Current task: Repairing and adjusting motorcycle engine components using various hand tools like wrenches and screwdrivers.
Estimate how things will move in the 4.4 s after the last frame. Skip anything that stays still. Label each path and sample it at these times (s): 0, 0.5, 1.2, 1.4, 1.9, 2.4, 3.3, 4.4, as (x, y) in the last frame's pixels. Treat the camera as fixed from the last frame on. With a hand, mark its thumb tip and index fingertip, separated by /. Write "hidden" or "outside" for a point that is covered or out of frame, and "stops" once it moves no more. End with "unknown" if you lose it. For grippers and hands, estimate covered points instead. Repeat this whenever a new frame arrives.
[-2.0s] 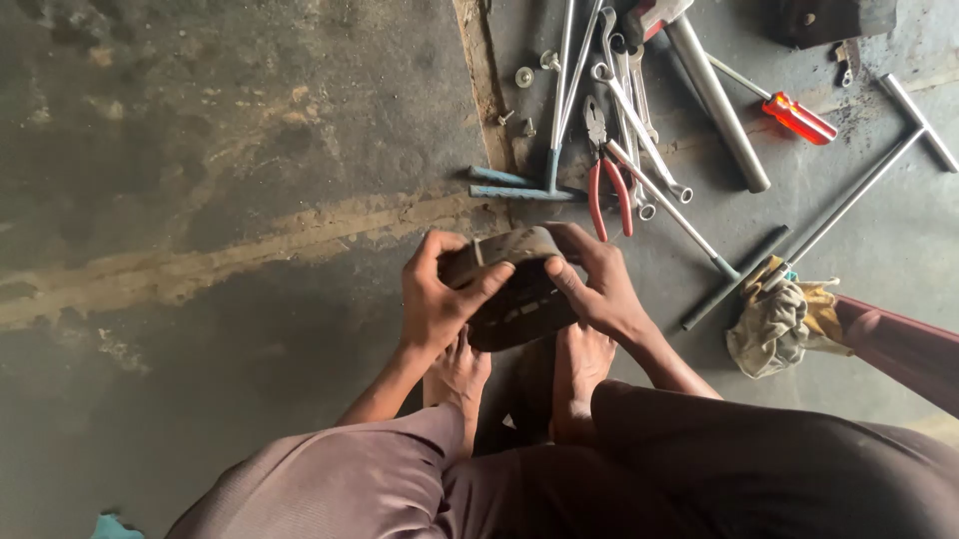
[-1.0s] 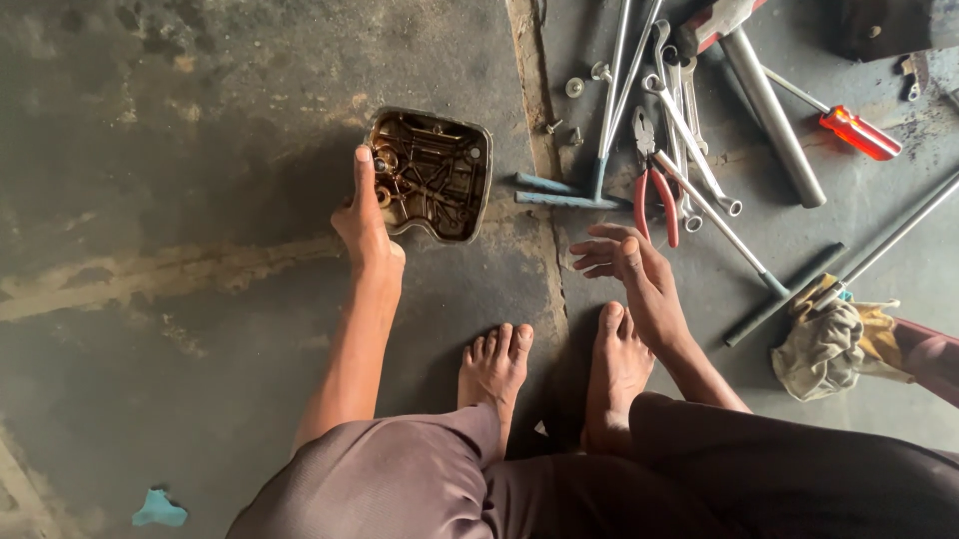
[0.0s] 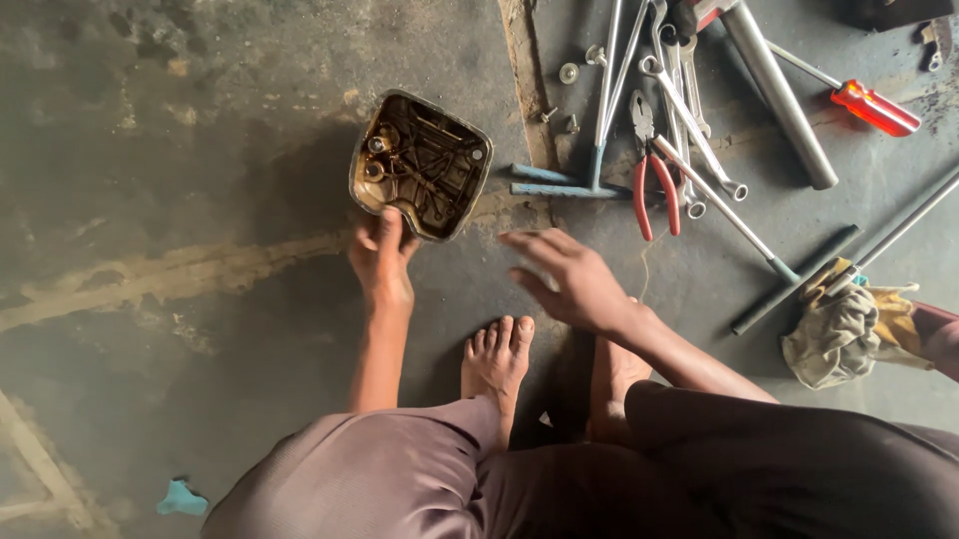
oily metal valve cover: (421, 165) (437, 170) (431, 169) (395, 156) stops
left hand: (392, 212)/(378, 198) (456, 239)/(440, 212) (450, 238)/(435, 220) (399, 232)/(383, 240) (462, 195)/(460, 189) (436, 172)/(432, 175) (368, 308)/(354, 295) (393, 213)/(397, 216)
right hand: (512, 277)/(504, 235) (505, 255)/(468, 223) (518, 210)/(507, 155) (531, 214)/(543, 142) (546, 226)/(557, 164) (550, 230)/(559, 174) (477, 194)/(452, 181) (533, 87)/(530, 86)

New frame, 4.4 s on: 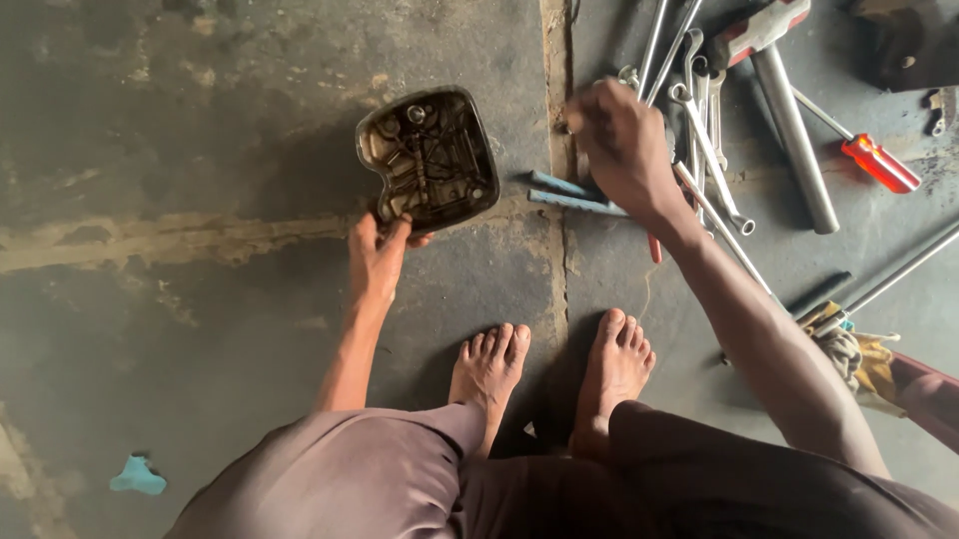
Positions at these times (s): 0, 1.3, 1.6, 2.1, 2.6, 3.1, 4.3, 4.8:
oily metal valve cover: (429, 159) (460, 184) (456, 176) (454, 180) (450, 179) (459, 178) (463, 185) (457, 185)
left hand: (409, 217)/(412, 221) (404, 208)/(383, 181) (409, 199)/(383, 172) (402, 201)/(380, 182) (400, 197)/(376, 172) (404, 202)/(377, 177) (397, 201)/(374, 187) (390, 201)/(368, 187)
right hand: (576, 122)/(573, 120) (540, 213)/(517, 200) (490, 248)/(484, 229) (498, 227)/(497, 209) (531, 231)/(536, 228) (457, 260)/(449, 240) (487, 284)/(485, 263) (486, 261)/(477, 250)

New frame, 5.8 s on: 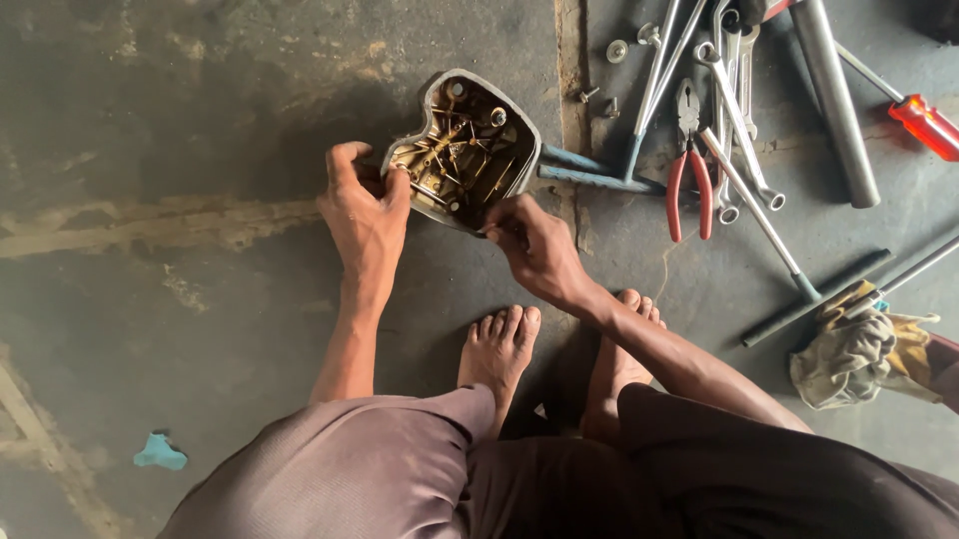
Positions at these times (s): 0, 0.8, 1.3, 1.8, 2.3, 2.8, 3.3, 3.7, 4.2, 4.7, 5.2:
oily metal valve cover: (462, 151) (457, 152) (462, 152) (464, 156) (459, 176) (447, 157) stops
large round-head bolt: (616, 51) (616, 51) (616, 51) (616, 51) (616, 51) (616, 51) (616, 51) (616, 51) (630, 104) hidden hidden
large round-head bolt: (649, 34) (649, 34) (649, 34) (649, 34) (649, 34) (649, 34) (649, 34) (667, 82) hidden hidden hidden
small metal bolt: (589, 94) (589, 94) (589, 94) (589, 94) (589, 94) (589, 94) (589, 94) (589, 94) (589, 94) (604, 109) (619, 125)
small metal bolt: (611, 108) (611, 108) (611, 108) (611, 108) (611, 108) (611, 108) (611, 108) (611, 108) (611, 108) (622, 122) (632, 136)
left hand: (395, 165)/(369, 148) (394, 163)/(367, 146) (401, 162)/(372, 145) (401, 164)/(373, 147) (410, 198)/(381, 185) (436, 243)/(440, 263) (427, 248)/(429, 267) (409, 273)/(415, 267) (420, 267)/(425, 255) (463, 222)/(500, 228) (422, 213)/(432, 207)
right hand: (492, 232)/(495, 217) (578, 215)/(589, 203) (478, 237)/(477, 241) (500, 261)/(501, 263) (542, 305)/(540, 301) (547, 304)/(538, 314) (568, 281)/(557, 295) (661, 126)/(649, 74) (648, 118)/(630, 94) (502, 265)/(492, 240) (640, 154)/(633, 123)

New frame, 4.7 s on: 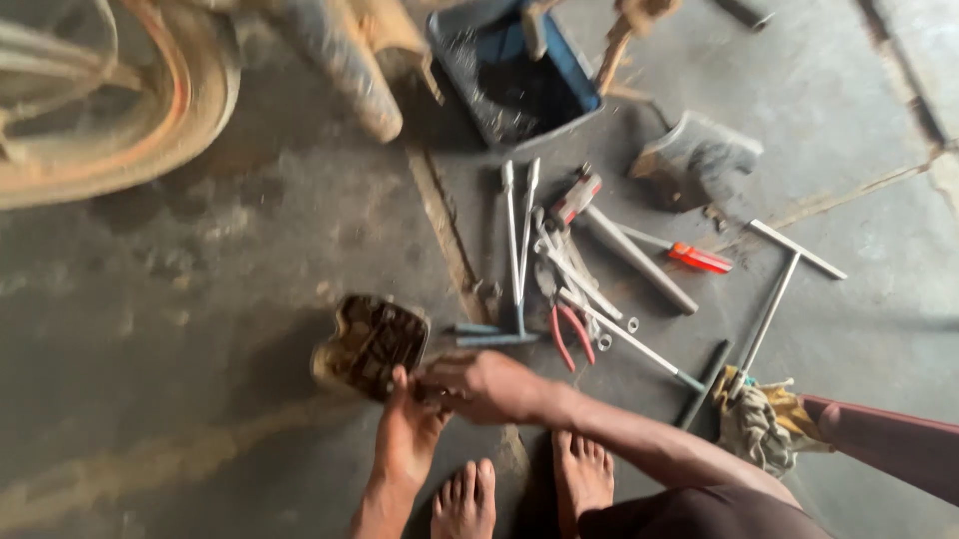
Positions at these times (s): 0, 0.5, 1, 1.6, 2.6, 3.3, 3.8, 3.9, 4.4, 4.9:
oily metal valve cover: (370, 344) (370, 344) (370, 344) (370, 344) (370, 344) (370, 344) (370, 344) (370, 344) (361, 324) (361, 321)
left hand: (400, 374)/(430, 367) (365, 380)/(372, 373) (372, 376)/(376, 365) (376, 371)/(411, 361) (376, 371)/(374, 371) (387, 368)/(391, 370) (389, 376)/(378, 381) (397, 378)/(381, 378) (413, 364)/(410, 352) (397, 370)/(395, 361)
right hand: (440, 394)/(425, 378) (506, 275)/(492, 258) (496, 272)/(487, 258) (424, 435)/(393, 415) (483, 346)/(473, 333) (460, 348)/(450, 331) (438, 324)/(432, 314) (445, 321)/(440, 310) (451, 338)/(418, 323) (448, 314)/(437, 274)

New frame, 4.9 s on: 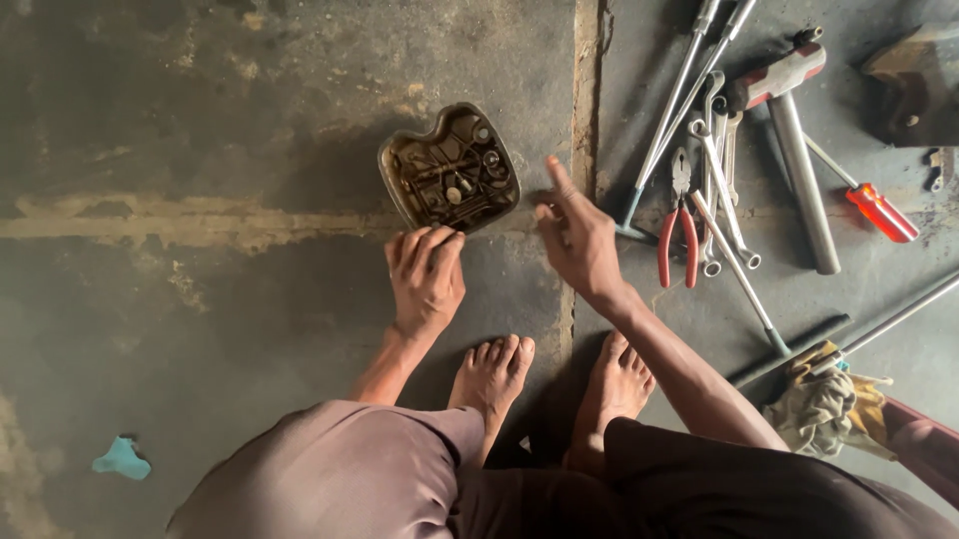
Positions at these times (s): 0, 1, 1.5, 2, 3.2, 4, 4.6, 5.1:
oily metal valve cover: (450, 171) (457, 176) (520, 213) stops
dirty beige and yellow rag: (824, 407) (824, 407) (824, 407) (844, 472) (883, 252) (868, 268) outside hidden
left hand: (460, 243)/(463, 233) (445, 260)/(454, 248) (449, 275)/(458, 265) (493, 242)/(491, 238) outside/(952, 154) (874, 203)/(917, 219) outside unknown
right hand: (541, 209)/(551, 159) (516, 205)/(512, 193) (646, 267)/(646, 244) (810, 485)/(875, 501) (906, 285)/(940, 227) (864, 269)/outside outside outside

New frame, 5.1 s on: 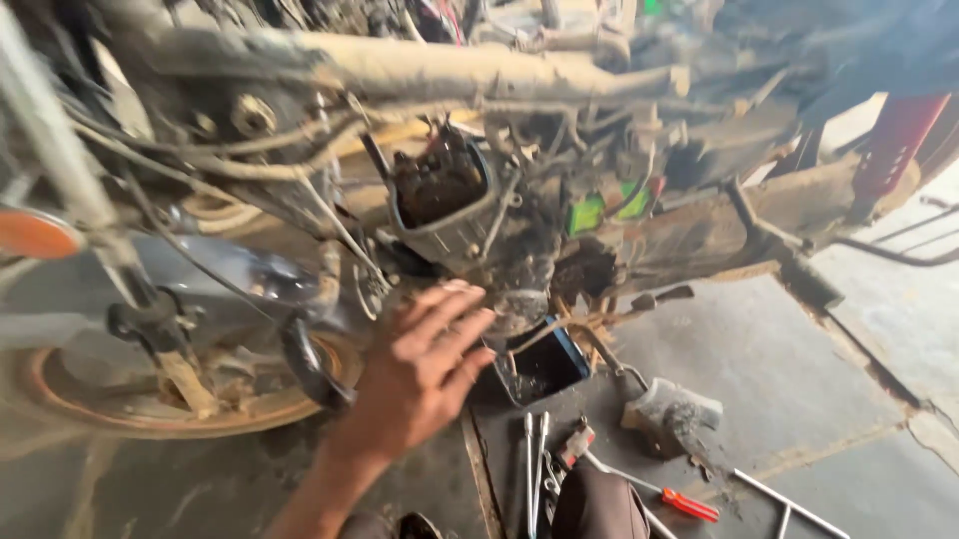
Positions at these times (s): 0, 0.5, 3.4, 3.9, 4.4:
left hand: (492, 357)/(492, 315) (536, 296)/(505, 262) unknown
right hand: (809, 502)/(823, 480) (696, 423)/(713, 383) outside outside unknown

